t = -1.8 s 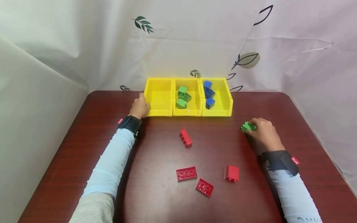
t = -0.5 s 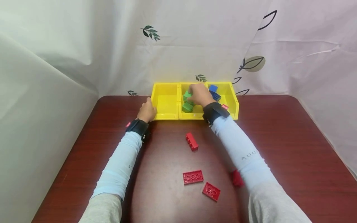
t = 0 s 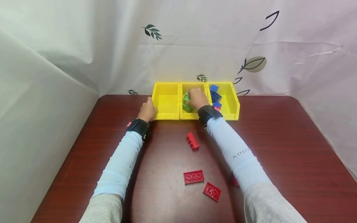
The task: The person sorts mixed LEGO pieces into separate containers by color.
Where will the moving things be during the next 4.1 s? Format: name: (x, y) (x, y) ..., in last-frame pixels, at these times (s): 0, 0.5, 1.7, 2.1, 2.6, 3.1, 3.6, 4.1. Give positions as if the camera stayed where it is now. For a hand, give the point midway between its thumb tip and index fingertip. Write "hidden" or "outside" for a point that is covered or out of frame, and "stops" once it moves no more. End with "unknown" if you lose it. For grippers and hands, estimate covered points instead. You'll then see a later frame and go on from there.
narrow red LEGO brick: (193, 141) (193, 141) (191, 139) (192, 140) (192, 140) (177, 119) (162, 98) (163, 105)
right hand: (189, 102) (189, 101) (192, 143) (192, 144) (193, 144) (178, 123) (164, 99) (165, 104)

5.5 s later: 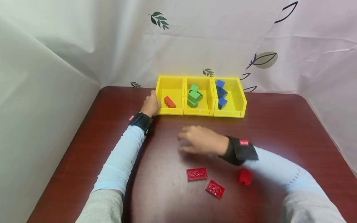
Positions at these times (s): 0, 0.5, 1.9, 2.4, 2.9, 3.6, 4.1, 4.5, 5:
long flat red LEGO plate: (196, 174) (194, 175) (181, 126) (169, 94) (166, 97) (166, 97) stops
right hand: (179, 146) (196, 181) (183, 131) (171, 97) (168, 96) (169, 96) (169, 93) (189, 143) (206, 191)

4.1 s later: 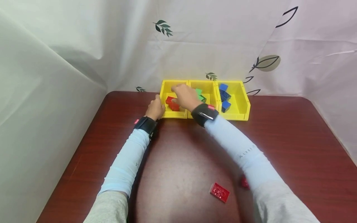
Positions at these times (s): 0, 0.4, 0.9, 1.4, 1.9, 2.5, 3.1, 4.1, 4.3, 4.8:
short flat red LEGO plate: (220, 192) (220, 192) (219, 192) (220, 193) (221, 187) (190, 98) (170, 99) (173, 96) stops
right hand: (173, 97) (193, 146) (210, 194) (216, 199) (216, 191) (185, 101) (170, 99) (172, 98) (173, 97) (195, 117)

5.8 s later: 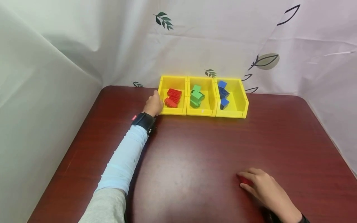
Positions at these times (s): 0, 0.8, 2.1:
square red LEGO brick: (244, 180) (231, 164) (171, 91)
right hand: (243, 182) (227, 166) (174, 93)

